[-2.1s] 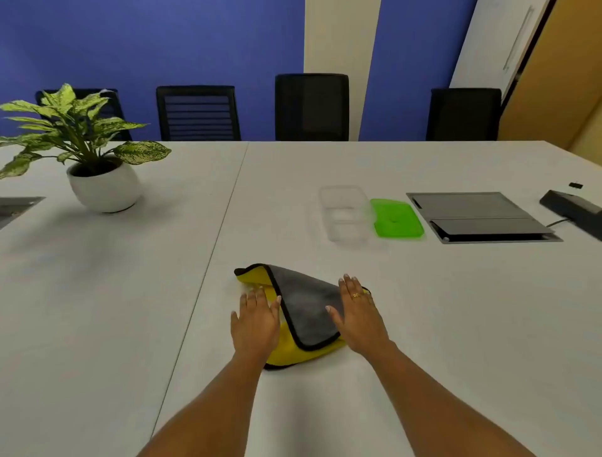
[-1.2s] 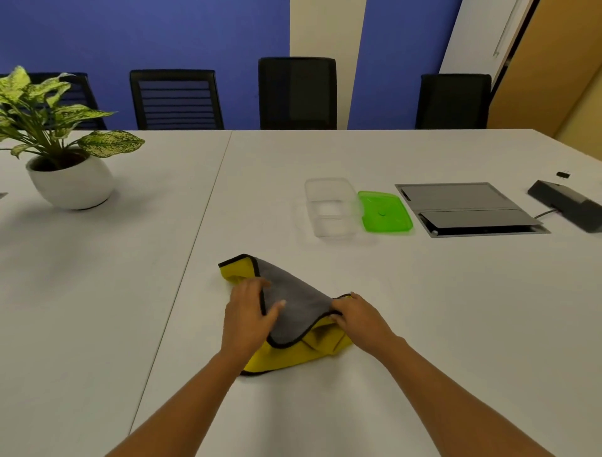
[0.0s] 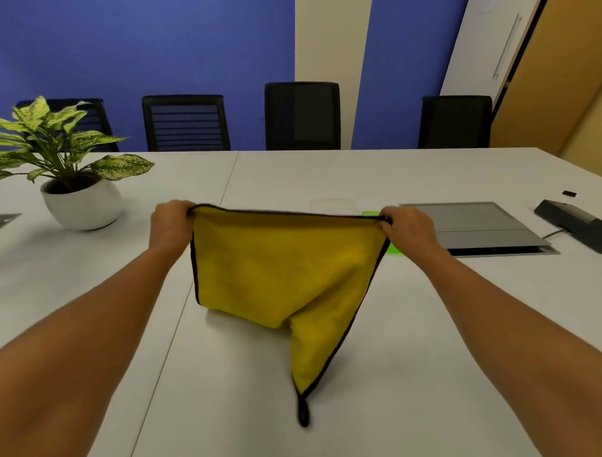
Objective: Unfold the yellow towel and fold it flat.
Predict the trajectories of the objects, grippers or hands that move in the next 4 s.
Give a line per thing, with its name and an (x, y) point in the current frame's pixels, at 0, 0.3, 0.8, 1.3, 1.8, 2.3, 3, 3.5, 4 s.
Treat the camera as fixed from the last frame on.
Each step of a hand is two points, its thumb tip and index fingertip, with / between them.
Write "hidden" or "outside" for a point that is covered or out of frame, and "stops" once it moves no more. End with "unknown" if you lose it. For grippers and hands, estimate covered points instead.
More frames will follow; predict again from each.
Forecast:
yellow and grey towel: (287, 273) (282, 209) (291, 303) (294, 345) (298, 379) (297, 353) (294, 340) stops
left hand: (183, 212)/(194, 208) (169, 138)/(169, 126) (190, 335)/(205, 323) (203, 412)/(209, 405) (193, 433)/(187, 434) (210, 331)/(210, 335) (214, 296)/(212, 300) (213, 300)/(211, 304) (270, 297)/(272, 295)
right hand: (381, 216)/(381, 217) (397, 156)/(395, 156) (399, 325)/(398, 324) (401, 392)/(398, 389) (395, 387)/(392, 384) (385, 318)/(385, 322) (372, 292)/(370, 295) (373, 293)/(372, 297) (367, 297)/(370, 300)

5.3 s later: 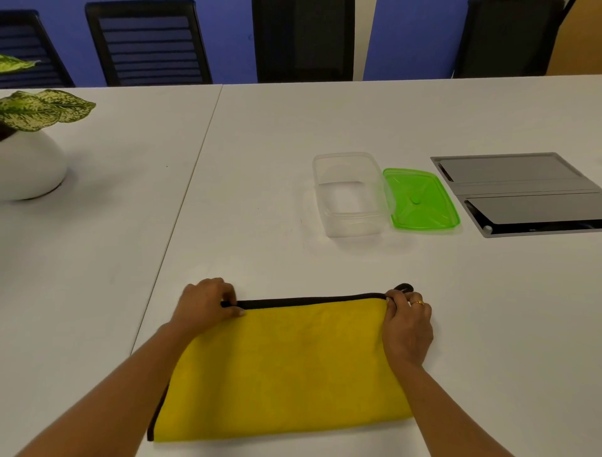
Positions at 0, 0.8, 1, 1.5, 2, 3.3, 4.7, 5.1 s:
yellow and grey towel: (292, 366) (290, 359) (294, 359) (293, 357) (293, 357) (293, 357) (310, 357) (338, 379)
left hand: (247, 308)/(234, 303) (208, 299)/(202, 298) (207, 305)/(209, 290) (281, 332)/(278, 318) (253, 346)/(234, 311) (229, 387)/(216, 348) (317, 432)/(309, 380) (360, 406)/(363, 416)
right hand: (392, 300)/(392, 295) (394, 299)/(396, 295) (393, 297)/(395, 295) (289, 330)/(286, 322) (339, 329)/(351, 294) (363, 365)/(367, 342) (425, 369)/(431, 354) (443, 354)/(442, 333)

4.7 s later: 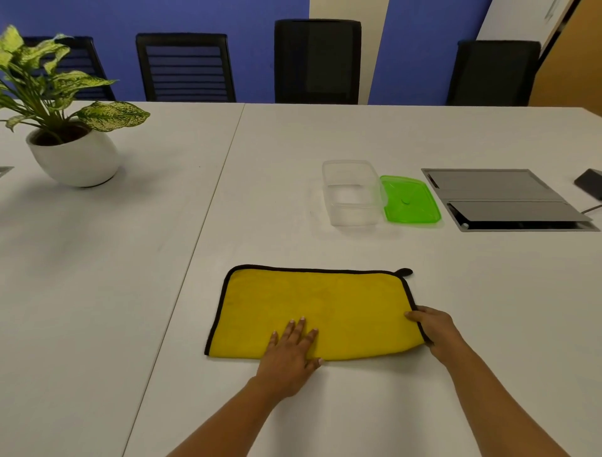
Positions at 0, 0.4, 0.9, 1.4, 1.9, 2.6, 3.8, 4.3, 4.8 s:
yellow and grey towel: (316, 312) (338, 321) (301, 324) (288, 328) (287, 325) (288, 325) (288, 302) stops
left hand: (320, 355)/(315, 324) (353, 328)/(355, 338) (294, 280)/(290, 275) (252, 315)/(247, 308) (250, 312)/(244, 306) (254, 316)/(242, 307) (267, 318)/(259, 307) (266, 316)/(250, 298) (262, 314)/(252, 310)
right hand: (405, 318)/(411, 312) (416, 297)/(417, 288) (295, 295)/(295, 284) (288, 361)/(291, 323) (288, 353)/(297, 359) (299, 371)/(284, 360) (268, 334)/(265, 330) (319, 332)/(334, 305) (266, 305)/(268, 279)

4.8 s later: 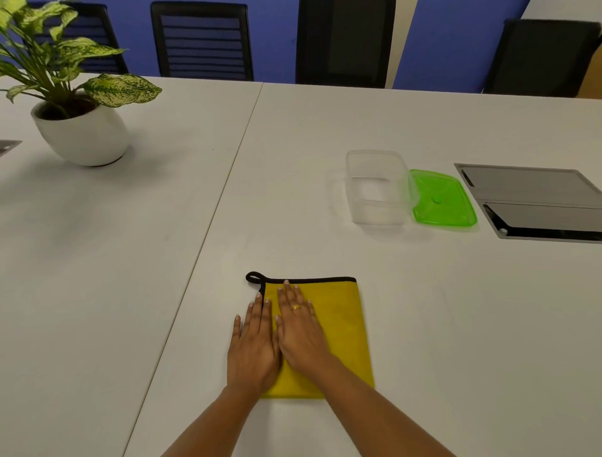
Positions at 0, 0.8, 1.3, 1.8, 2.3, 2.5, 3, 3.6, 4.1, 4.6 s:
yellow and grey towel: (315, 337) (315, 337) (315, 337) (315, 337) (317, 346) (316, 342) (316, 361) (325, 363) (327, 353) (336, 347)
left hand: (275, 320)/(263, 313) (283, 310)/(266, 282) (282, 311)/(265, 280) (296, 329)/(292, 314) (271, 368)/(275, 350) (251, 386)/(273, 353) (259, 347)/(257, 338) (278, 353)/(275, 333) (277, 321)/(271, 320) (308, 325)/(319, 315)
right hand: (280, 315)/(283, 281) (313, 289)/(317, 263) (332, 309)/(343, 278) (356, 341)/(348, 328) (362, 371)/(352, 346) (365, 373)/(349, 349) (368, 365)/(357, 327) (359, 328)/(355, 316) (365, 310)/(373, 321) (362, 310)/(383, 312)

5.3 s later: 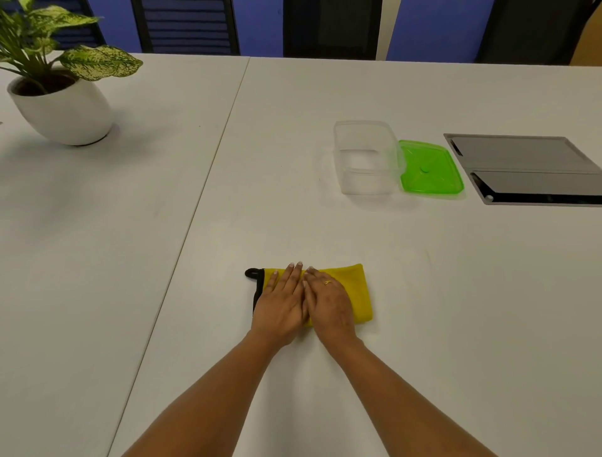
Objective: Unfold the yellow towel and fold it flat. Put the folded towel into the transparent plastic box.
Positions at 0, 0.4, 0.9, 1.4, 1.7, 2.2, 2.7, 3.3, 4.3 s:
yellow and grey towel: (318, 295) (318, 295) (318, 295) (318, 295) (318, 295) (315, 299) (312, 283) (278, 294) (248, 299)
left hand: (302, 299)/(299, 285) (303, 294)/(296, 281) (300, 292)/(281, 275) (302, 293)/(282, 278) (306, 302)/(284, 264) (296, 327)/(285, 273) (264, 282)/(255, 256) (245, 284)/(246, 270) (293, 252)/(292, 240)
right hand: (304, 283)/(302, 280) (308, 288)/(306, 272) (311, 288)/(322, 269) (331, 286)/(329, 263) (339, 289)/(333, 267) (345, 326)/(338, 281) (356, 286)/(360, 265) (319, 279)/(329, 279) (342, 254)/(341, 259)

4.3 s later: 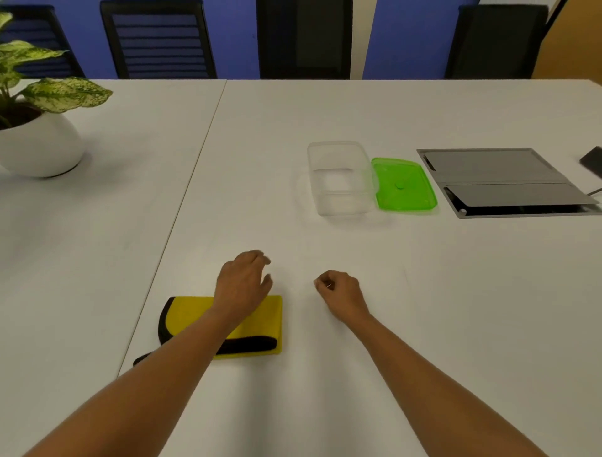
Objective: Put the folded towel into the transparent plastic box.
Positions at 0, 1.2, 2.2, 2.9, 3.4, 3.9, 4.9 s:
transparent plastic box: (341, 178) (349, 181) (373, 305) (378, 323) (382, 328) (372, 325) (344, 319)
green plastic lid: (404, 185) (408, 197) (460, 313) (462, 327) stops
left hand: (267, 279)/(266, 267) (339, 205)/(350, 202) (330, 395)/(356, 378) (337, 425)/(362, 408) (363, 377)/(360, 358) (259, 360)/(253, 320) (276, 320)/(274, 304)
right hand: (318, 278)/(318, 282) (412, 258)/(404, 244) (458, 395)/(457, 387) (465, 403)/(456, 405) (456, 341)/(456, 364) (407, 356)/(421, 346) (405, 333)/(411, 313)

